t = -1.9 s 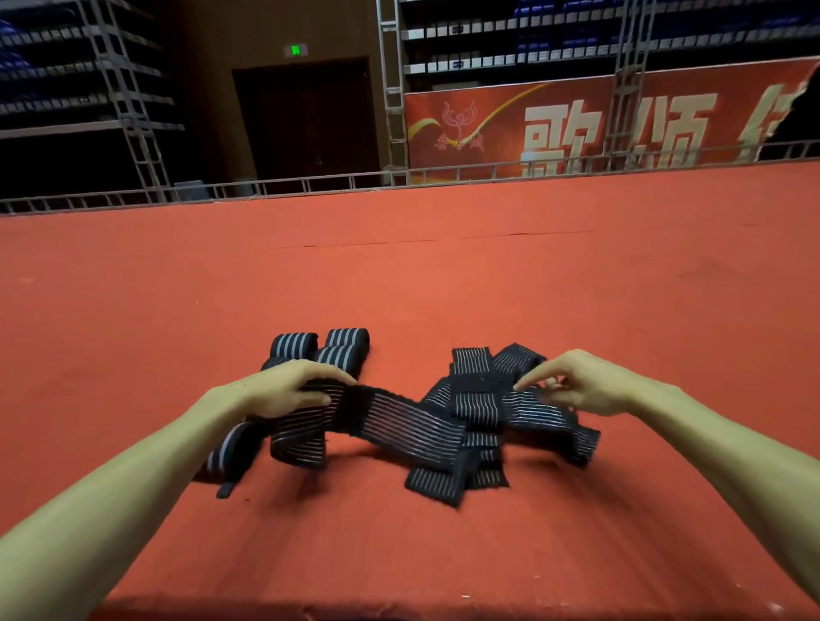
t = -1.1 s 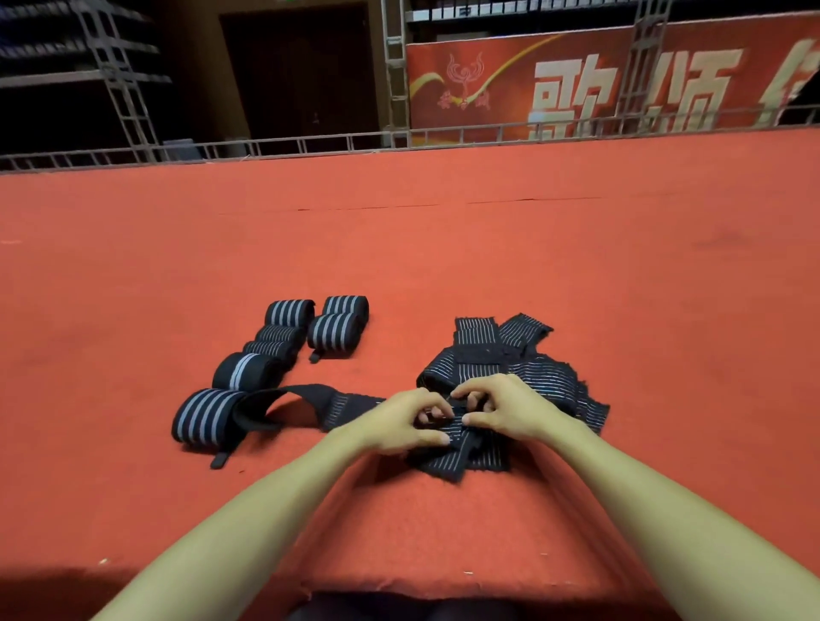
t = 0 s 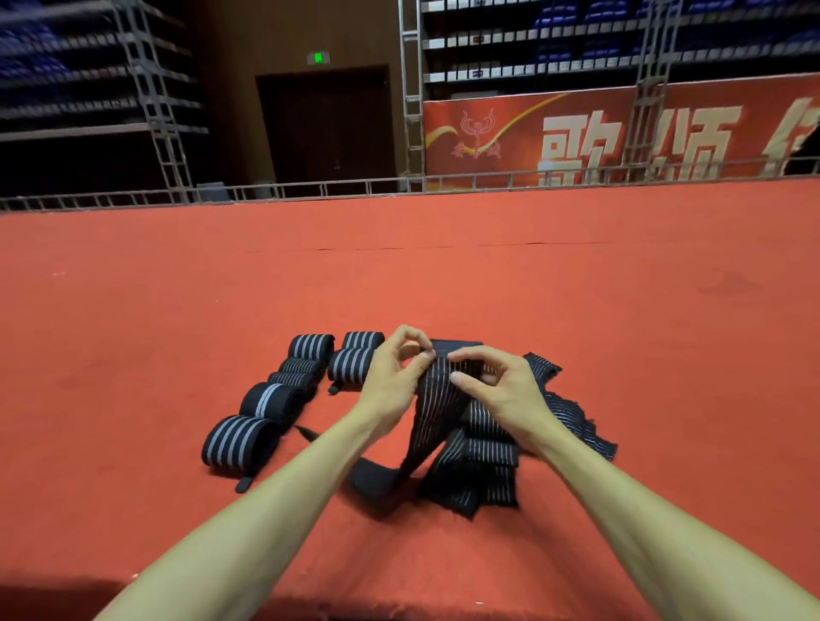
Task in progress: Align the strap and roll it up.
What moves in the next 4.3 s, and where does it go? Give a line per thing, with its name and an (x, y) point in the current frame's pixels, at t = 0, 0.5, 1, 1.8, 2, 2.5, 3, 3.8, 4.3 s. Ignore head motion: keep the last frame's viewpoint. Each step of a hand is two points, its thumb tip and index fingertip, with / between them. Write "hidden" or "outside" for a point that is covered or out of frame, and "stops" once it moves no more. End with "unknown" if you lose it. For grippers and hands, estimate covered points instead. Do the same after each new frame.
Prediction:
black pinstriped elastic strap: (420, 442) (472, 390) (553, 341) (613, 446) (606, 450) (597, 476) (592, 487) (591, 513) (590, 517)
black pinstriped elastic strap: (487, 423) (487, 423) (487, 423) (487, 423) (487, 423) (505, 395) (508, 402) stops
left hand: (430, 355)/(429, 351) (450, 395)/(474, 344) (491, 451)/(517, 387) (512, 432)/(510, 424) (489, 390)/(487, 386) (476, 409)/(466, 396) (471, 436)/(483, 404) (477, 464)/(501, 432) (481, 469)/(500, 453)
right hand: (452, 378)/(449, 365) (481, 302)/(483, 288) (594, 198)/(597, 178) (610, 355)/(608, 330) (599, 368)/(599, 344) (586, 398)/(583, 376) (560, 423)/(556, 399) (561, 445)/(557, 423) (560, 446)/(555, 426)

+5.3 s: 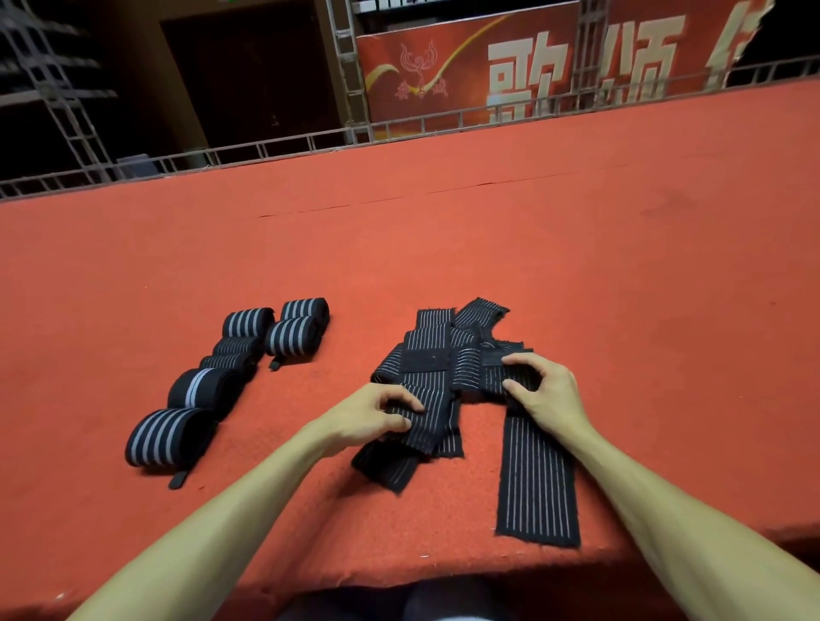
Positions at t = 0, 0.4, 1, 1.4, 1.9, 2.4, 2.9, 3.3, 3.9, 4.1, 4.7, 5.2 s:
black pinstriped elastic strap: (534, 446) (533, 438) (529, 418) (522, 423) (521, 420) (525, 416) (523, 427) (521, 432) (517, 363) (494, 313) (420, 225) (428, 202)
black pinstriped elastic strap: (427, 371) (429, 372) (441, 354) (450, 356) (455, 365) (429, 363) (417, 360) (421, 362) (399, 318) (387, 290) (358, 228) (372, 205)
left hand: (407, 422)/(423, 413) (420, 402)/(430, 394) (430, 326)/(427, 298) (443, 338)/(436, 319) (450, 340)/(462, 311) (417, 343)/(423, 340) (402, 325)/(410, 322) (400, 331)/(411, 330) (355, 257)/(358, 257) (347, 205)/(348, 203) (311, 62)/(306, 54) (315, 31)/(308, 17)
right hand: (505, 386)/(500, 365) (506, 376)/(498, 352) (462, 325)/(476, 290) (461, 325)/(469, 284) (459, 326)/(473, 284) (469, 330)/(478, 289) (436, 350)/(458, 297) (440, 354)/(455, 301) (471, 270)/(480, 223) (465, 185)/(454, 148) (360, 71)/(348, 54) (369, 4)/outside

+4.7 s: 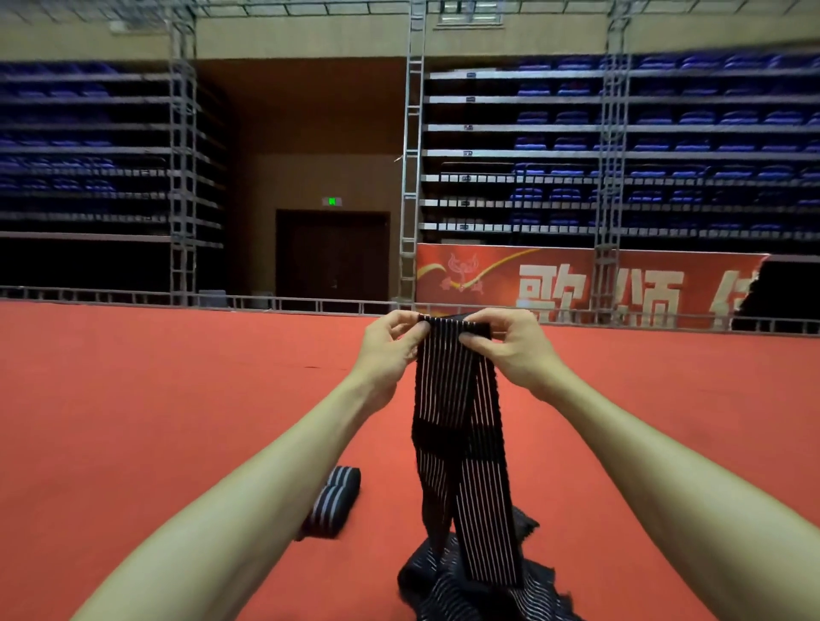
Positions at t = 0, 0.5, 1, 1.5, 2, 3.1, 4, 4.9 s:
black pinstriped elastic strap: (484, 448) (495, 435) (446, 442) (467, 426) (477, 449) (465, 464) (472, 458) (395, 581)
black pinstriped elastic strap: (438, 442) (454, 429) (505, 436) (465, 426) (477, 449) (465, 464) (472, 458) (395, 581)
left hand: (427, 325)/(427, 324) (437, 315)/(436, 309) (451, 302)/(446, 289) (450, 302)/(448, 300) (441, 315)/(439, 312) (444, 321)/(448, 322) (475, 411)/(457, 337) outside/(388, 573)
right hand: (459, 340)/(455, 332) (474, 311)/(464, 310) (495, 292)/(486, 292) (488, 311)/(482, 303) (488, 310)/(481, 308) (485, 326)/(501, 319) (479, 336)/(483, 308) (410, 475)/(412, 435)

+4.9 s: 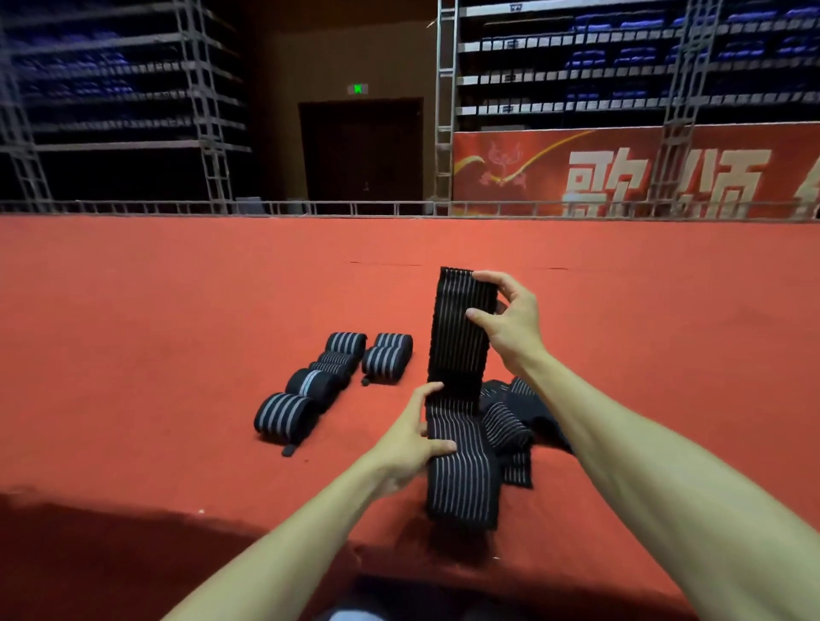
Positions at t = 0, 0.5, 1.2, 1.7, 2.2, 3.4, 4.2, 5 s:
black pinstriped elastic strap: (457, 394) (425, 447) (428, 450) (426, 439) (426, 436) (426, 433) (428, 430) (430, 415)
black pinstriped elastic strap: (457, 394) (425, 447) (428, 450) (426, 439) (426, 436) (426, 433) (428, 430) (430, 415)
left hand: (448, 448)/(450, 391) (434, 505)/(433, 478) (422, 390)/(424, 380) (418, 382)/(420, 377) (421, 376)/(423, 381) (420, 387)/(421, 378) (417, 373)/(424, 378) (424, 382)/(426, 368)
right hand: (469, 315)/(471, 278) (432, 383)/(431, 352) (431, 401)/(431, 378) (437, 382)/(435, 383) (439, 382)/(437, 379) (439, 373)/(436, 374) (436, 389)/(442, 378) (436, 388)/(440, 371)

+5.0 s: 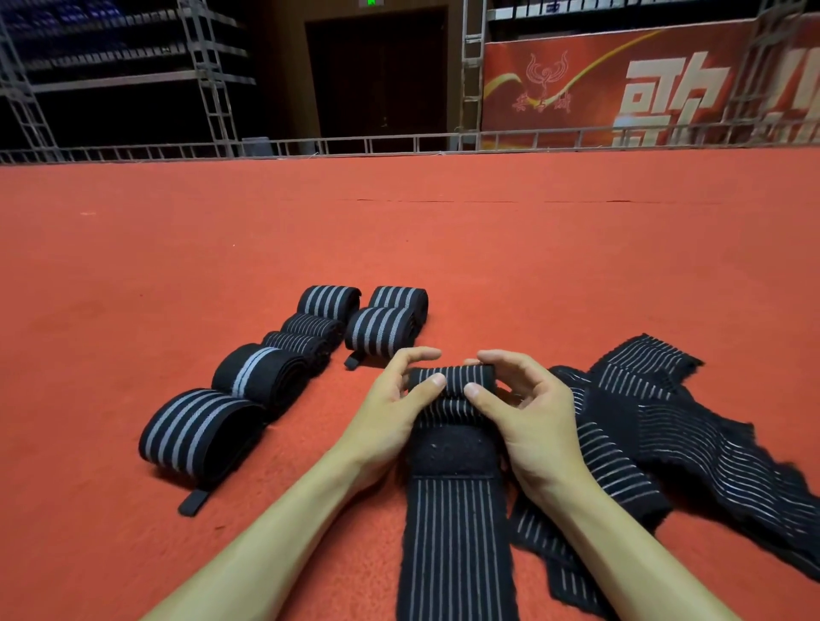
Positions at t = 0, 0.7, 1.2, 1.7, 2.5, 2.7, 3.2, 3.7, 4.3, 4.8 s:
black pinstriped elastic strap: (454, 442) (454, 439) (455, 428) (454, 424) (456, 422) (457, 419) (458, 408) (459, 395) (458, 386) (447, 384)
black pinstriped elastic strap: (454, 442) (454, 439) (455, 428) (454, 424) (456, 422) (457, 419) (458, 408) (459, 395) (458, 386) (447, 384)
left hand: (443, 377)/(446, 352) (451, 388)/(447, 367) (441, 388)/(441, 362) (433, 363)/(448, 368) (450, 372)/(443, 342) (449, 375)/(445, 351) (452, 370)/(443, 340) (451, 385)/(438, 344) (459, 375)/(439, 342) (441, 390)/(434, 358)
right hand: (464, 391)/(473, 360) (465, 377)/(465, 368) (461, 376)/(466, 356) (458, 373)/(459, 357) (459, 368)/(465, 349) (456, 374)/(466, 345) (461, 377)/(471, 353) (454, 379)/(466, 353) (453, 381)/(472, 346) (454, 384)/(468, 362)

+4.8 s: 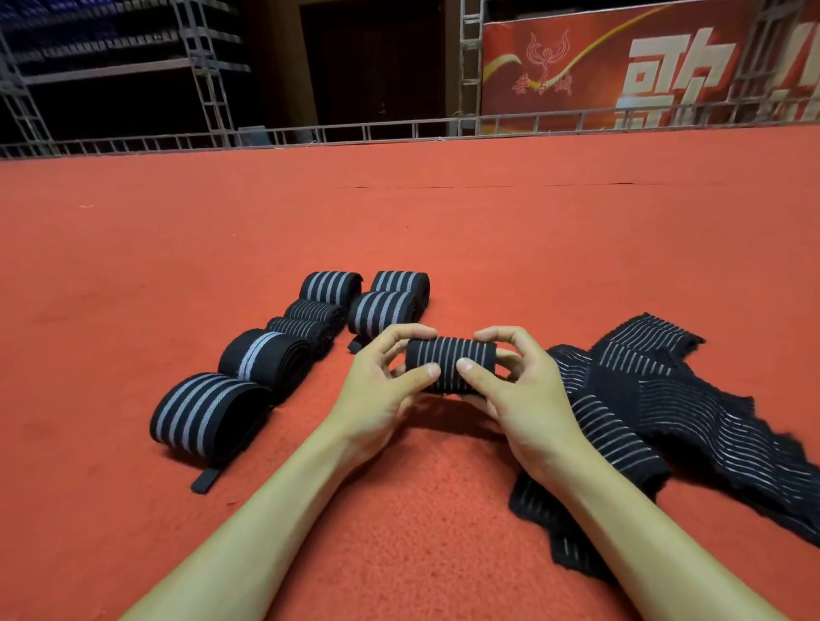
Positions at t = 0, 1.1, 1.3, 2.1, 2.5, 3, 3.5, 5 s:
black pinstriped elastic strap: (450, 364) (368, 352) stops
black pinstriped elastic strap: (450, 364) (368, 352) stops
black pinstriped strap with velcro patch: (618, 438) (618, 438) (618, 438) (562, 431) (559, 428) (553, 458) (470, 459) (491, 466)
left hand: (444, 369)/(436, 339) (353, 349)/(357, 327) (359, 338)/(359, 329) (475, 407)/(472, 403) (558, 465)/(542, 421) (568, 437)/(572, 414) (426, 477)/(445, 479) (467, 484)/(460, 469)
right hand: (457, 363)/(470, 341) (373, 360)/(384, 336) (379, 349)/(389, 338) (509, 401)/(519, 386) (600, 452)/(600, 432) (574, 454)/(578, 420) (463, 488)/(487, 439) (538, 480)/(533, 457)

